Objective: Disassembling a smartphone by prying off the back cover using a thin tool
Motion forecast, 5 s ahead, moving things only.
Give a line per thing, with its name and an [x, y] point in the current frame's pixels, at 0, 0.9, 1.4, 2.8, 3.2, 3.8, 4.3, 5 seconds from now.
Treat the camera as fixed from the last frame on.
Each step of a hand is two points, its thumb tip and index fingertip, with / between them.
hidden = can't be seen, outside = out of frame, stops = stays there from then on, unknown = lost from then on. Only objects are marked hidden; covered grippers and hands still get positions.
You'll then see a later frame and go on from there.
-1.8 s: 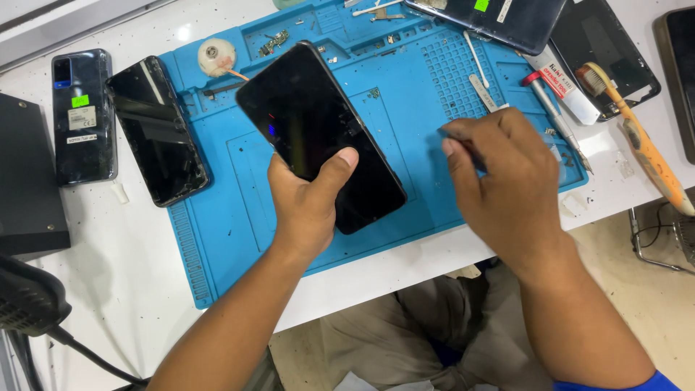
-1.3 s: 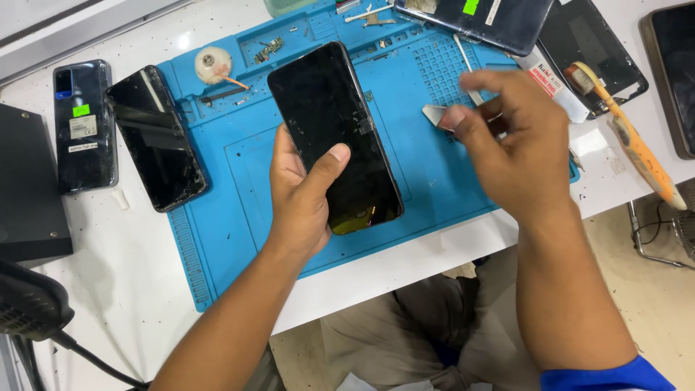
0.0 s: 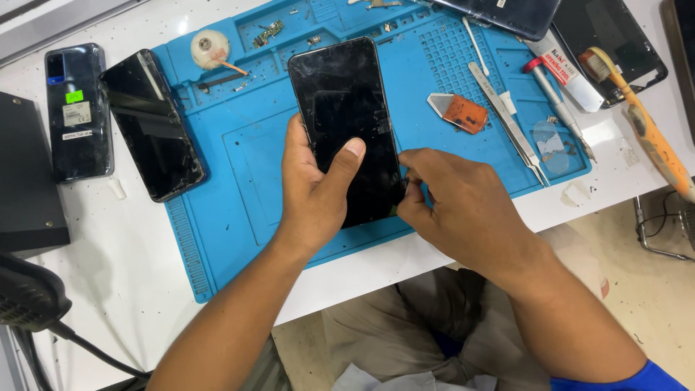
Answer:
black smartphone with exposed battery: [346, 131] [345, 134] [322, 123] [320, 125] [325, 128] [352, 146] [366, 157] [396, 177]
black SIM card tray: hidden [412, 184] [421, 94] [410, 63] stops
left hand: [354, 141]/[341, 111] [348, 138]/[335, 99] [325, 125]/[308, 95] [350, 149]/[320, 105] [358, 156]/[324, 103] [383, 177]/[354, 121] [392, 190]/[367, 123] [406, 215]/[394, 142]
right hand: [413, 186]/[403, 164] [440, 173]/[404, 152] [450, 94]/[438, 82] [386, 200]/[389, 194] [387, 199]/[388, 193] [404, 172]/[403, 164] [412, 164]/[413, 161] [455, 144]/[457, 87]

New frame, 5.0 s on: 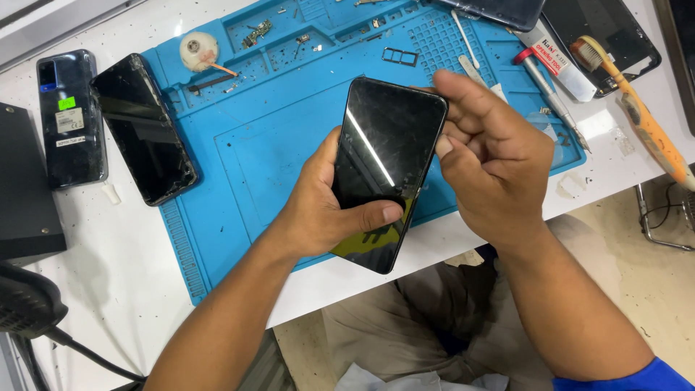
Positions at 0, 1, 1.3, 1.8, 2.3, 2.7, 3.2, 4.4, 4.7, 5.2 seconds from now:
black smartphone with exposed battery: [387, 172] [385, 199] [405, 69] [330, 117] [329, 112] [329, 112] [333, 116] [333, 119] [307, 113] [292, 121]
left hand: [398, 210]/[385, 137] [374, 212]/[397, 165] [281, 119]/[335, 120] [312, 113]/[320, 100] [315, 114]/[310, 94] [317, 116]/[308, 88] [323, 122]/[311, 93] [324, 125]/[307, 86] [296, 119]/[284, 80] [287, 114]/[275, 80]
right hand: [446, 137]/[445, 79] [442, 152]/[423, 122] [483, 112]/[508, 54] [368, 200]/[364, 124] [375, 190]/[377, 116] [392, 175]/[406, 109] [415, 156]/[412, 120] [424, 154]/[410, 127] [391, 178]/[376, 155] [367, 210]/[354, 171]

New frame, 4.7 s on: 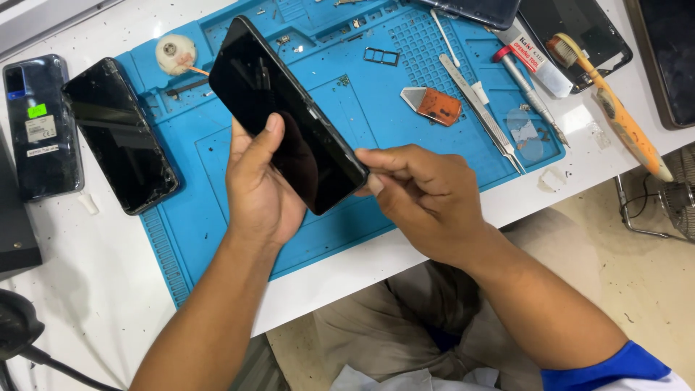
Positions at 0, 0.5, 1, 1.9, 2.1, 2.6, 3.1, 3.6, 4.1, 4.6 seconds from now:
black smartphone with exposed battery: [289, 115] [273, 123] [292, 137] [308, 148] [313, 152] [316, 156] [324, 161] [345, 174] [350, 177] [354, 180]
left hand: [278, 121]/[265, 82] [268, 117]/[255, 82] [303, 134]/[283, 96] [325, 148]/[307, 108] [329, 151]/[311, 107] [334, 153]/[317, 118] [340, 160]/[325, 125] [362, 179]/[348, 128] [368, 183]/[355, 129] [371, 185]/[358, 132]
right hand: [377, 179]/[361, 155] [354, 211]/[339, 172] [358, 207]/[340, 177] [367, 193]/[359, 188] [368, 189]/[364, 189] [370, 187]/[367, 189] [373, 188]/[355, 135] [389, 168]/[398, 100] [399, 160]/[402, 105] [405, 157]/[408, 111]

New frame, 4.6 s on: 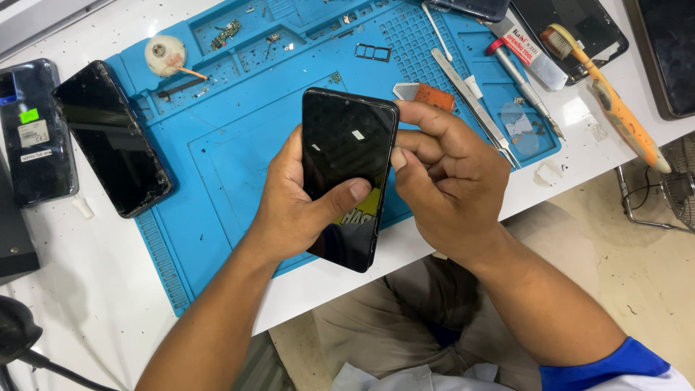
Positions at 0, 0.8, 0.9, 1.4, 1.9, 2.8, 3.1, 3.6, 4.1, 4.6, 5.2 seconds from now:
black smartphone with exposed battery: [347, 177] [352, 181] [353, 182] [355, 183] [355, 193] [353, 203] [368, 220] [356, 213] [362, 227] [365, 240] [362, 258]
left hand: [364, 182]/[351, 128] [368, 188]/[354, 133] [369, 189]/[354, 134] [371, 190]/[359, 135] [367, 202]/[361, 148] [371, 218]/[370, 163] [378, 247]/[374, 192] [369, 234]/[375, 170] [370, 253]/[374, 210] [371, 265]/[380, 217] [359, 281]/[371, 235]
right hand: [398, 153]/[400, 106] [411, 158]/[394, 100] [408, 151]/[398, 99] [408, 144]/[398, 101] [418, 138]/[399, 119] [420, 158]/[411, 148] [412, 166]/[382, 158] [426, 184]/[383, 143] [425, 205]/[384, 161] [412, 193]/[368, 159] [423, 194]/[379, 194]

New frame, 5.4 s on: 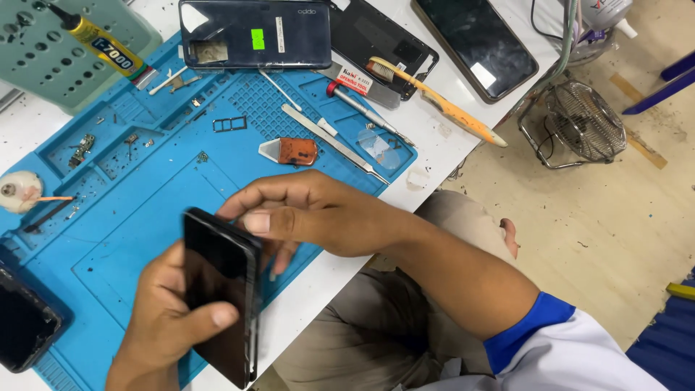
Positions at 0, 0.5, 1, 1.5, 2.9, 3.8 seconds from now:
black smartphone with exposed battery: [221, 295] [115, 256] [107, 258] [115, 253] [128, 255] [127, 257]
left hand: [229, 310]/[228, 243] [72, 262]/[126, 223] [36, 271]/[110, 202] [5, 279]/[107, 193] [18, 277]/[105, 192] [13, 282]/[99, 191]
right hand: [249, 223]/[219, 220] [185, 341]/[161, 263] [201, 320]/[159, 266] [200, 325]/[177, 265] [217, 328]/[198, 259] [221, 333]/[201, 263]

